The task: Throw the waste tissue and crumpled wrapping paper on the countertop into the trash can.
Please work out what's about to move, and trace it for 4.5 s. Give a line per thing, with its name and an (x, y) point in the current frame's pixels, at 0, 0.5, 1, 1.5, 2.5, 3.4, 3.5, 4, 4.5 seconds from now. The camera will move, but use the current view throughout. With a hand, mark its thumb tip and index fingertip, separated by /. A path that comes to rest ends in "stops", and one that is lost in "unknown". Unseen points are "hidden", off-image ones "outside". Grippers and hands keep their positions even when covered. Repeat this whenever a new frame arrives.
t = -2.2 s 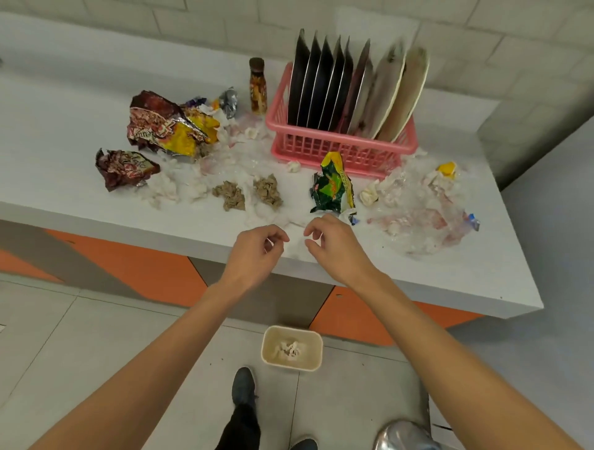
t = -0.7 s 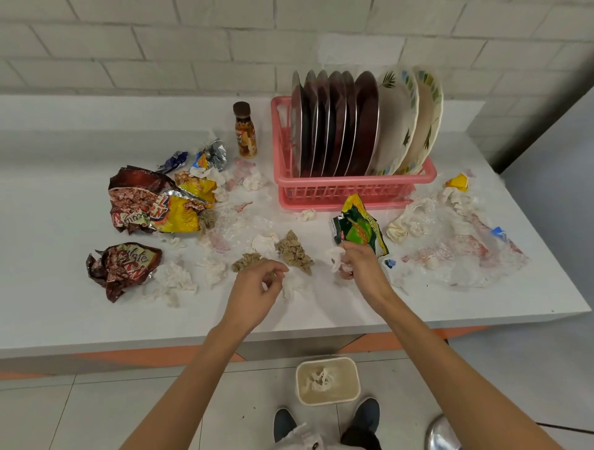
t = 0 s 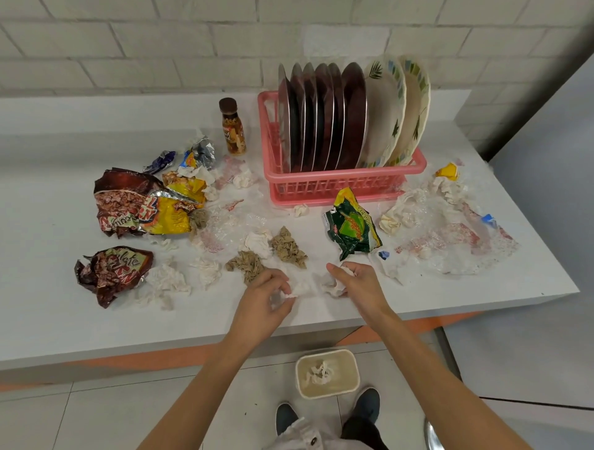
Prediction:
crumpled white tissue: (295, 289) (308, 321) (315, 320) (300, 326) (322, 400) (310, 370) (312, 370) (314, 375) (314, 375)
crumpled white tissue: (338, 282) (339, 307) (329, 311) (338, 330) hidden (342, 373) (339, 376) (329, 373) (329, 373)
left hand: (292, 298)/(289, 296) (304, 319)/(308, 311) (313, 314)/(327, 304) (306, 310)/(298, 322) (338, 407)/(348, 408) (318, 369)/(314, 368) (315, 369)/(311, 367) (322, 388)/(330, 390) (349, 388)/(359, 394)
right hand: (327, 264)/(338, 282) (324, 287)/(341, 289) (315, 289)/(315, 311) (322, 303)/(335, 330) (375, 394)/(391, 430) (339, 378)/(342, 371) (339, 376)/(346, 368) (340, 385)/(336, 386) (359, 383)/(355, 387)

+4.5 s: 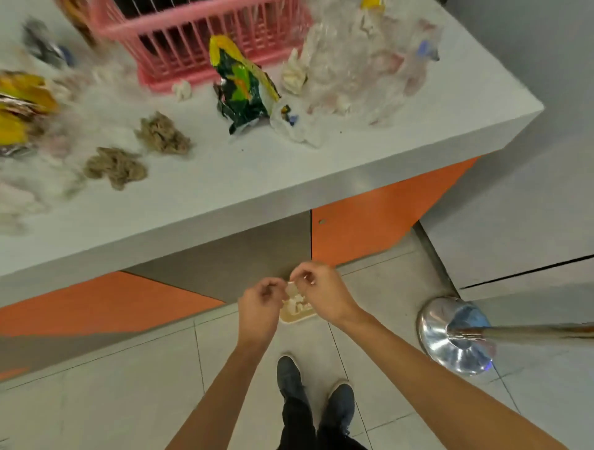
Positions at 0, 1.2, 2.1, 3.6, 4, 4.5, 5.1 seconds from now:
crumpled brown paper: (116, 167) (124, 164) (127, 174) (138, 198) (126, 193) (161, 210) (269, 301)
crumpled brown paper: (163, 135) (161, 133) (193, 153) (199, 175) (205, 182) (222, 195) (319, 265)
left hand: (281, 286)/(290, 288) (132, 190)/(129, 160) (103, 182)/(129, 168) (140, 185)/(143, 189) (142, 183)/(122, 197) (179, 196)/(177, 215) (257, 282)/(270, 304)
right hand: (296, 279)/(290, 284) (154, 152)/(145, 110) (167, 147)/(170, 143) (155, 170)/(176, 185) (165, 190)/(187, 192) (192, 183)/(211, 206) (303, 277)/(327, 298)

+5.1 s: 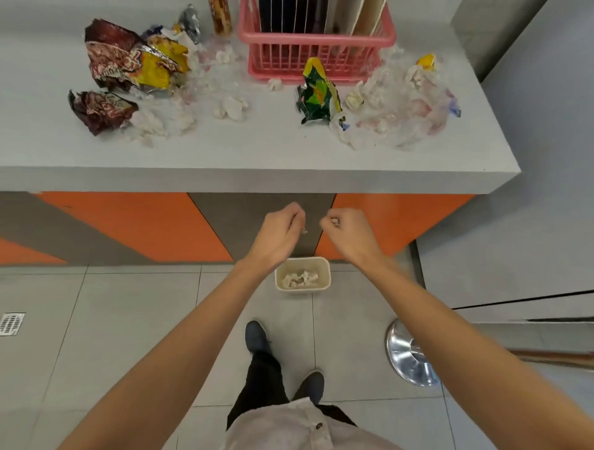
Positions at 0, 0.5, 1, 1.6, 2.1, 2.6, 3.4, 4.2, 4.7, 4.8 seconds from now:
crumpled brown paper: (302, 228) (290, 239) (286, 256) (299, 260) (290, 281) stops
crumpled brown paper: (335, 222) (318, 245) (314, 259) (313, 265) (300, 280) stops
left hand: (299, 213)/(302, 229) (291, 249)/(292, 243) (288, 259)/(288, 258) (302, 268)/(299, 263) (295, 265)/(297, 268) (296, 248)/(297, 251) (284, 212)/(290, 216) (241, 182)/(247, 186) (181, 139)/(186, 130) (177, 135)/(180, 122)
right hand: (326, 221)/(337, 236) (309, 245)/(314, 259) (306, 262)/(310, 268) (308, 264)/(306, 268) (308, 267)/(307, 273) (305, 247)/(311, 255) (298, 210)/(308, 224) (277, 175)/(281, 189) (240, 134)/(236, 133) (239, 131)/(234, 128)

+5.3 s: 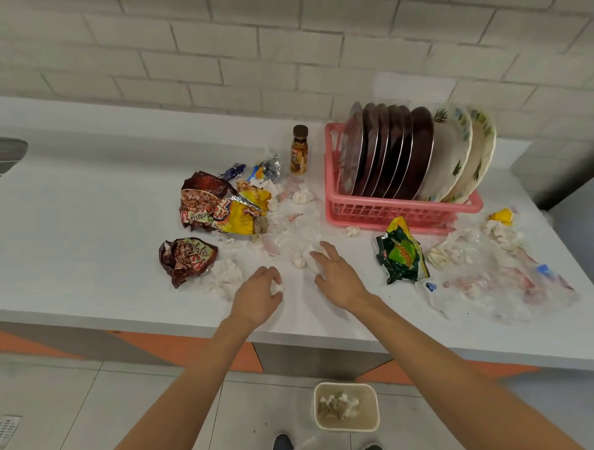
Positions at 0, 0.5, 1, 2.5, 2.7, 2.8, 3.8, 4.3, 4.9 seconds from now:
crumpled white tissue: (276, 287) (280, 293) (280, 294) (366, 405) (353, 408) (345, 405) (340, 410) stops
crumpled white tissue: (314, 261) (326, 278) (345, 288) (406, 417) (383, 415) (374, 409) (350, 402) stops
left hand: (279, 292)/(278, 283) (284, 294)/(285, 289) (284, 294)/(286, 290) (373, 410)/(373, 402) (356, 414)/(359, 405) (350, 413)/(352, 403) (334, 402)/(339, 405) (375, 413)/(386, 418) outside
right hand: (319, 276)/(312, 252) (323, 281)/(320, 274) (337, 289)/(339, 285) (417, 436)/(409, 419) (394, 430)/(385, 415) (386, 425)/(377, 412) (378, 413)/(374, 407) (399, 425)/(394, 425) outside

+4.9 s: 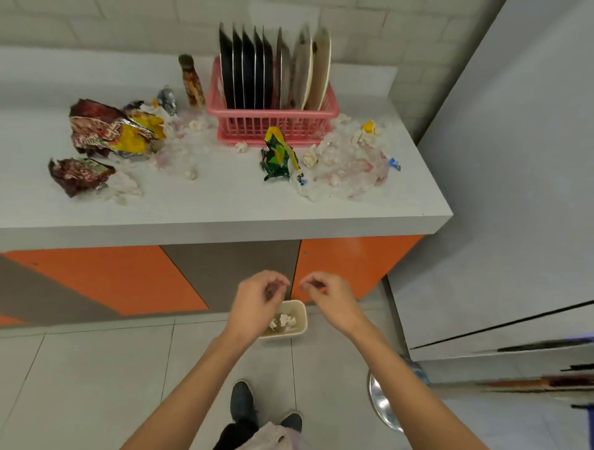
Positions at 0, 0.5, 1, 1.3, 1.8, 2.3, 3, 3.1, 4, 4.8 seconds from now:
green and yellow snack wrapper: (279, 156) (279, 156) (279, 156) (281, 156) (279, 176) (266, 158) (278, 167) (283, 175) (315, 196) (337, 214)
small white tissue ball: (241, 147) (241, 147) (241, 147) (241, 147) (241, 147) (241, 147) (241, 147) (241, 147) (245, 152) (269, 172)
left hand: (283, 288)/(292, 285) (278, 264)/(288, 262) (279, 204)/(290, 197) (278, 171)/(286, 148) (274, 177)/(275, 160) (258, 155)/(264, 137) (275, 144)/(278, 137) (268, 136)/(270, 134) (247, 156)/(248, 154) (310, 193)/(302, 186)
right hand: (303, 285)/(296, 287) (310, 255)/(301, 254) (317, 210)/(312, 210) (307, 186)/(304, 186) (298, 176)/(294, 176) (272, 132)/(280, 124) (274, 135)/(270, 139) (277, 141)/(271, 141) (303, 169)/(311, 172) (329, 189)/(337, 189)

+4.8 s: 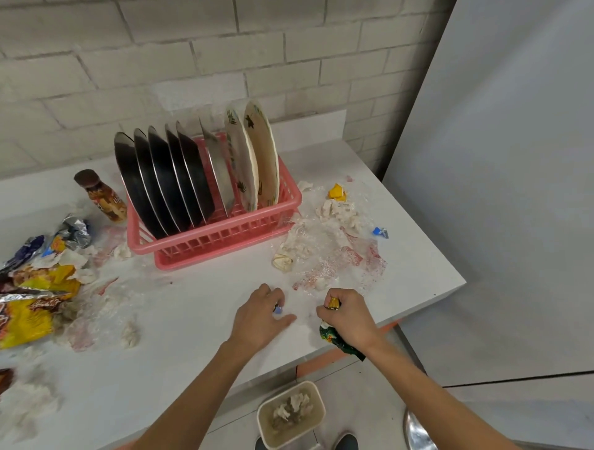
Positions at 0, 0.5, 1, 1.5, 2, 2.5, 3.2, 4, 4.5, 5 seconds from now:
green and yellow snack wrapper: (336, 328) (328, 339) (303, 352) (274, 381) (296, 439) outside outside (304, 419) (300, 420) (292, 420)
small white tissue ball: (236, 301) (263, 319) (251, 328) (236, 345) (259, 407) outside outside (284, 409) (284, 418) (284, 418)
clear plastic scrap with blue patch: (278, 309) (271, 322) (262, 337) hidden hidden hidden hidden hidden hidden (277, 435)
left hand: (295, 314)/(282, 306) (270, 325)/(269, 325) (256, 331)/(273, 326) (255, 336)/(241, 355) (262, 378)/(259, 410) outside outside (286, 421)/(289, 417) (280, 416)/(285, 406) (280, 418)/(273, 395)
right hand: (319, 311)/(331, 316) (303, 320)/(316, 325) (282, 330)/(296, 336) (269, 351)/(279, 361) (303, 374)/(303, 394) outside outside (306, 414)/(306, 409) (301, 416)/(296, 409) (300, 414)/(295, 412)

